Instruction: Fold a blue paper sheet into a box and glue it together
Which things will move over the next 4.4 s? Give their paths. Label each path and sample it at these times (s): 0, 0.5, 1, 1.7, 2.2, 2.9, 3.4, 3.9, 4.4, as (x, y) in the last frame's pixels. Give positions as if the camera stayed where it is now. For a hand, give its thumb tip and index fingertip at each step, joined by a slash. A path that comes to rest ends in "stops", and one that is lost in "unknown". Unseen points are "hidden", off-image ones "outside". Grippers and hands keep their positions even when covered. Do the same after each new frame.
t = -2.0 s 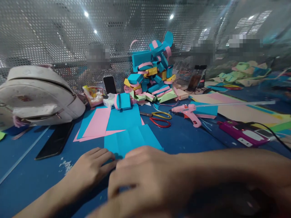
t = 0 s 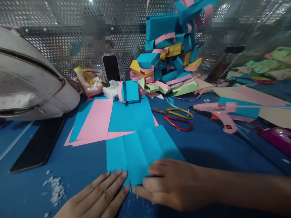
creased blue paper sheet: (141, 156) (140, 156) (141, 158) (142, 158) (148, 158) (148, 163) (148, 163) (145, 161) (142, 163)
right hand: (151, 200)/(136, 192) (150, 198)/(136, 190) (152, 200)/(134, 192) (150, 207)/(134, 196) (154, 213)/(136, 202) outside/(143, 207) (201, 186)/(189, 181) (191, 189)/(183, 180) (182, 184)/(180, 176)

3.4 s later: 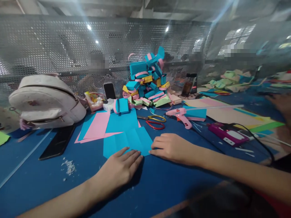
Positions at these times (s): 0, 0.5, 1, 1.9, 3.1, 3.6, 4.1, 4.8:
left hand: (135, 166)/(143, 157) (141, 159)/(142, 157) (139, 163)/(144, 159) (137, 161)/(145, 153) (134, 165)/(148, 157) (136, 160)/(145, 155) (138, 166)/(145, 160) (136, 166)/(147, 156)
right hand: (155, 152)/(152, 153) (150, 155)/(149, 154) (145, 152)/(146, 151) (142, 146)/(145, 146) (151, 157)/(146, 156) (155, 144)/(154, 146) (141, 147)/(145, 147) (140, 145)/(143, 145)

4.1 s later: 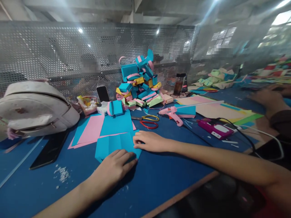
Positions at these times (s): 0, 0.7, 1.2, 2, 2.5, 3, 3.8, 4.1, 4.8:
creased blue paper sheet: (117, 147) (118, 144) (119, 143) (119, 145) (131, 157) (137, 168) (129, 164) (131, 162) (125, 158)
left hand: (132, 166)/(138, 160) (130, 167)/(141, 156) (129, 167)/(141, 158) (134, 160)/(142, 153) (140, 177)/(149, 173) (113, 160)/(120, 171) (122, 143)/(120, 146) (124, 143)/(121, 150) (115, 140)/(113, 148)
right hand: (134, 147)/(139, 147) (134, 146)/(137, 146) (135, 141)/(135, 143) (146, 141)/(152, 144) (144, 132)/(139, 133) unknown

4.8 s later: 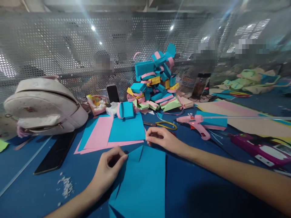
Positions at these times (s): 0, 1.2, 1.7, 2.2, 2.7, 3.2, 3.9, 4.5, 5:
creased blue paper sheet: (141, 182) (135, 168) (138, 171) (140, 174) (140, 172) (137, 164) (133, 159) (133, 154) (133, 168)
left hand: (127, 153)/(124, 163) (121, 149)/(121, 163) (126, 153)/(123, 165) (128, 157)/(126, 164) (128, 159)/(132, 159) (124, 155)/(124, 159) (113, 142)/(115, 143) (111, 142)/(110, 132) (110, 140)/(109, 143)
right hand: (145, 139)/(148, 142) (147, 137)/(147, 136) (145, 143)/(156, 143) (146, 140)/(154, 145) (147, 135)/(159, 141) (145, 140)/(154, 140) (147, 134)/(145, 132) (148, 132)/(147, 124) (150, 129)/(151, 135)

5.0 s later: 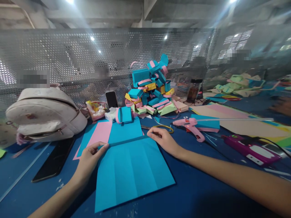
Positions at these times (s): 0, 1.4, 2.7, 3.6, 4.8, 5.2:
creased blue paper sheet: (132, 171) (138, 197) (128, 191) (132, 203) (128, 202) (129, 207)
left hand: (110, 144)/(109, 148) (124, 171)/(121, 156) (116, 166)/(126, 162) (138, 208)/(148, 183) outside/(145, 186) outside/(156, 203)
right hand: (147, 133)/(149, 138) (136, 157)/(138, 156) (139, 163)/(137, 160) (151, 170)/(142, 169) (144, 166)/(128, 167) (159, 164)/(145, 164)

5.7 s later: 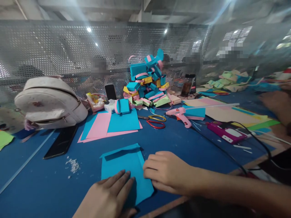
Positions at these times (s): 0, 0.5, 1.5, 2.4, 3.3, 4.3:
creased blue paper sheet: (126, 173) (126, 165) (124, 161) (124, 168) (122, 164) (120, 152)
left hand: (134, 203)/(135, 181) (114, 168)/(124, 154) (116, 194)/(126, 178) (91, 208)/(109, 193) (111, 154)/(112, 144) (101, 136)/(106, 135)
right hand: (151, 181)/(151, 179) (144, 163)/(149, 163) (142, 172)/(139, 173) (164, 180)/(154, 175) (149, 149)/(147, 153) (140, 171)/(137, 173)

